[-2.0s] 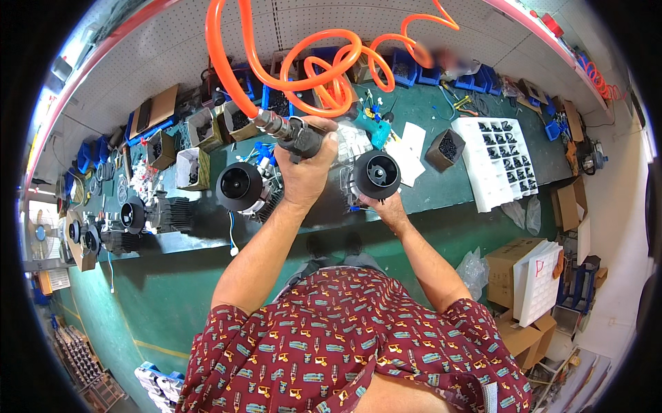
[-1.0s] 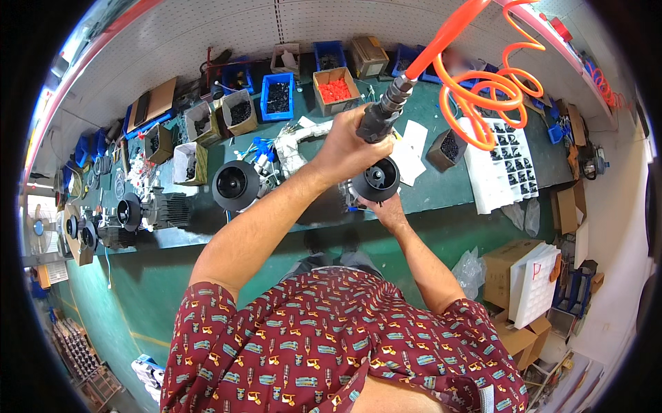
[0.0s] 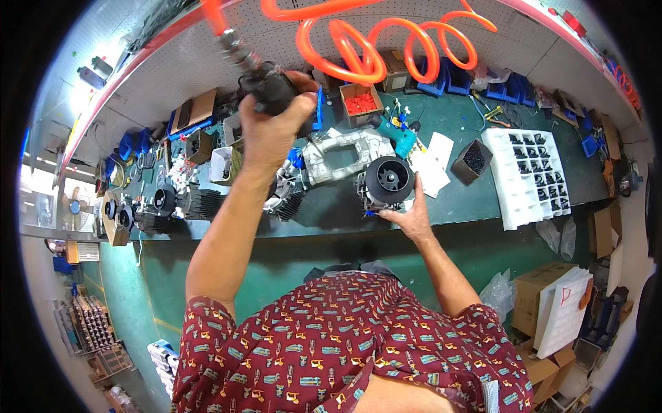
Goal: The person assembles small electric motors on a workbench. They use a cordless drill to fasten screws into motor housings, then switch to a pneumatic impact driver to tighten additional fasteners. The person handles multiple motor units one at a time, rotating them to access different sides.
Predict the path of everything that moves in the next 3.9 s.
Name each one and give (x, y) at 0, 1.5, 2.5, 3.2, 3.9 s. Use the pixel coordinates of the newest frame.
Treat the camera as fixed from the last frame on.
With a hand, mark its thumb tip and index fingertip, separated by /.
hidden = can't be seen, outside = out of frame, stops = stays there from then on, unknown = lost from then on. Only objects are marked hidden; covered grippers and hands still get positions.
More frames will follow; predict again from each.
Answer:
black pneumatic driver with orange coiled hose: (268, 88) (199, 124) (243, 137) (254, 152) (158, 152)
left hand: (313, 97)/(306, 83) (223, 119)/(221, 106) (272, 147)/(271, 136) (283, 161)/(277, 151) (190, 161)/(186, 148)
right hand: (382, 212)/(417, 173) (417, 177)/(443, 165) (270, 209)/(298, 183) (276, 206)/(298, 186) (283, 205)/(304, 183)

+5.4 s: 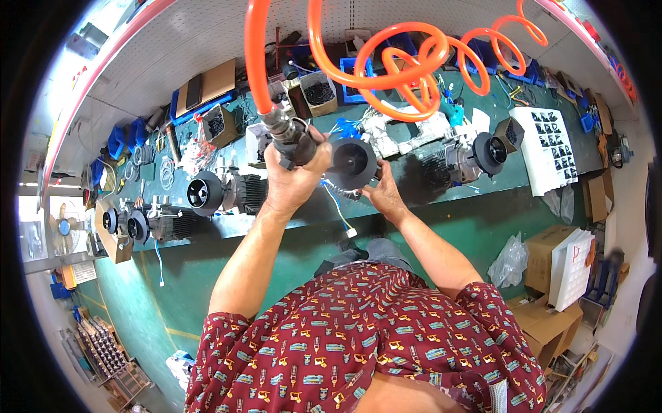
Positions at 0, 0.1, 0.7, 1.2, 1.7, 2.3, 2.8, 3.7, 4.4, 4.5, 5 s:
black pneumatic driver with orange coiled hose: (293, 139) (289, 140) (281, 146) (295, 195) (317, 192) (335, 187) (328, 193) (287, 118) (284, 131) stops
left hand: (328, 147)/(317, 138) (325, 150)/(315, 138) (318, 144)/(311, 131) (342, 186)/(326, 168) (360, 185)/(348, 167) (372, 185)/(362, 172) (364, 185)/(350, 168) (301, 110)/(284, 98) (294, 120)/(275, 111) stops
right hand: (354, 187)/(372, 160) (353, 187)/(372, 159) (353, 183)/(369, 152) (353, 177)/(365, 155) (352, 177)/(362, 157) (350, 180)/(362, 156) (346, 188)/(356, 165) (352, 199)/(365, 171) stops

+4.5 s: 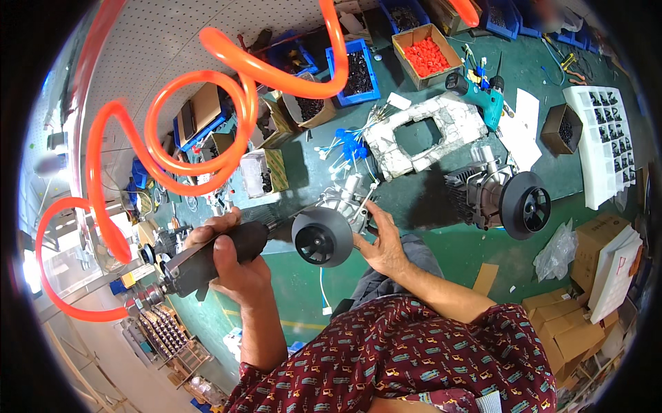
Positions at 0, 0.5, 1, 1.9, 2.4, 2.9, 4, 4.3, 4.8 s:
black pneumatic driver with orange coiled hose: (214, 257) (213, 258) (213, 256) (237, 201) (136, 252) (150, 235) (165, 242) (164, 239) (161, 229)
motor with black impeller and short wire lead: (218, 250) (218, 250) (218, 250) (218, 250) (218, 250) (218, 250) (226, 243) (223, 244) (227, 238)
left hand: (221, 243)/(204, 230) (218, 243)/(202, 232) (245, 231)/(224, 223) (271, 204)/(257, 192) (154, 252)/(148, 245) (163, 228)/(157, 223) (184, 236)/(177, 229) (184, 232)/(174, 228) (180, 234)/(179, 232)
right hand: (351, 237)/(368, 201) (351, 238)/(367, 201) (350, 239)/(364, 204) (360, 220)/(368, 185) (406, 215)/(412, 201) (282, 241)/(292, 220) (246, 243)/(251, 214) (245, 241)/(249, 213) (248, 233)/(252, 204)

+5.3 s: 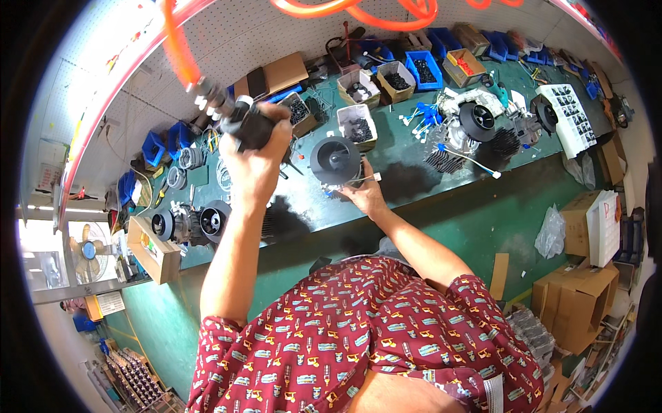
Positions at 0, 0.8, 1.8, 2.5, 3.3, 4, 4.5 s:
black pneumatic driver with orange coiled hose: (246, 122) (250, 172) (270, 150) (287, 166) (287, 176) (315, 177) (309, 179)
left hand: (287, 123)/(283, 113) (283, 163)/(276, 157) (305, 154)/(302, 142) (320, 167)/(310, 159) (329, 174)/(316, 155) (351, 168)/(338, 155) (348, 170)/(336, 155)

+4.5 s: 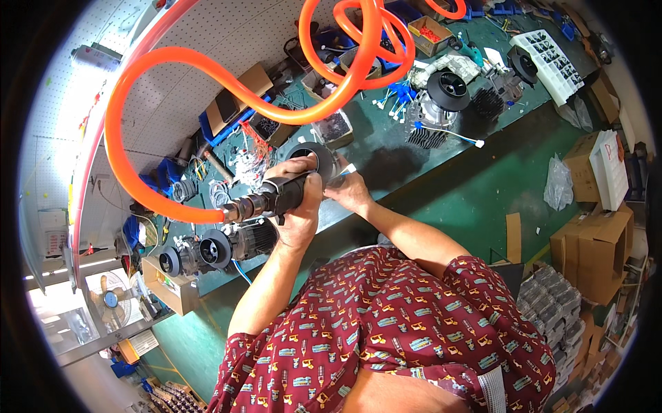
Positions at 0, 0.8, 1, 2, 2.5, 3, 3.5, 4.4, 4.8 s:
black pneumatic driver with orange coiled hose: (279, 196) (283, 205) (287, 199) (314, 166) (235, 146) (222, 150) (224, 149) (226, 146) (286, 112)
motor with black impeller and short wire lead: (317, 166) (315, 165) (316, 165) (330, 173) (338, 177) (331, 165) (332, 165) (338, 163) (338, 168)
left hand: (315, 178)/(299, 167) (317, 186)/(305, 175) (322, 182)/(312, 170) (344, 163)/(339, 154) (264, 158)/(256, 141) (238, 144)/(233, 138) (239, 143)/(235, 136) (243, 141)/(239, 134) (293, 134)/(287, 122)
right hand: (320, 189)/(332, 153) (319, 189)/(331, 153) (319, 190)/(331, 153) (320, 185)/(325, 155) (338, 178)/(341, 159) (348, 179)/(347, 163) (349, 178)/(348, 165) (355, 179)/(351, 167) (352, 178)/(353, 160)

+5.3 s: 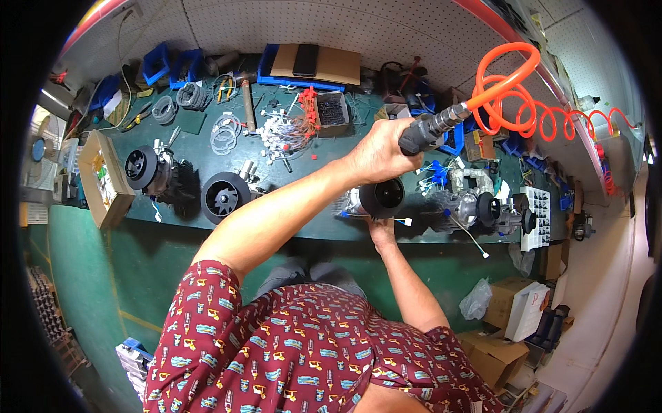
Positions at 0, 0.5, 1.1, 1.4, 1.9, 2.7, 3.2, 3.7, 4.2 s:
black pneumatic driver with orange coiled hose: (421, 134) (405, 125) (205, 120) (217, 125) (215, 134) (228, 143) (145, 132) (139, 195) (139, 196)
left hand: (422, 159)/(419, 146) (416, 148)/(415, 136) (246, 128)/(247, 112) (245, 133)/(247, 119) (248, 146)/(251, 135) (262, 159)/(254, 149) (183, 145)/(184, 129) (168, 195)/(162, 180) (169, 194)/(162, 181)
right hand: (362, 212)/(368, 199) (356, 202)/(371, 187) (305, 239)/(314, 231) (239, 216)/(260, 195) (234, 211)/(259, 190) (232, 212)/(250, 190) (236, 211)/(258, 183) (238, 211)/(266, 181) (237, 213)/(265, 182)

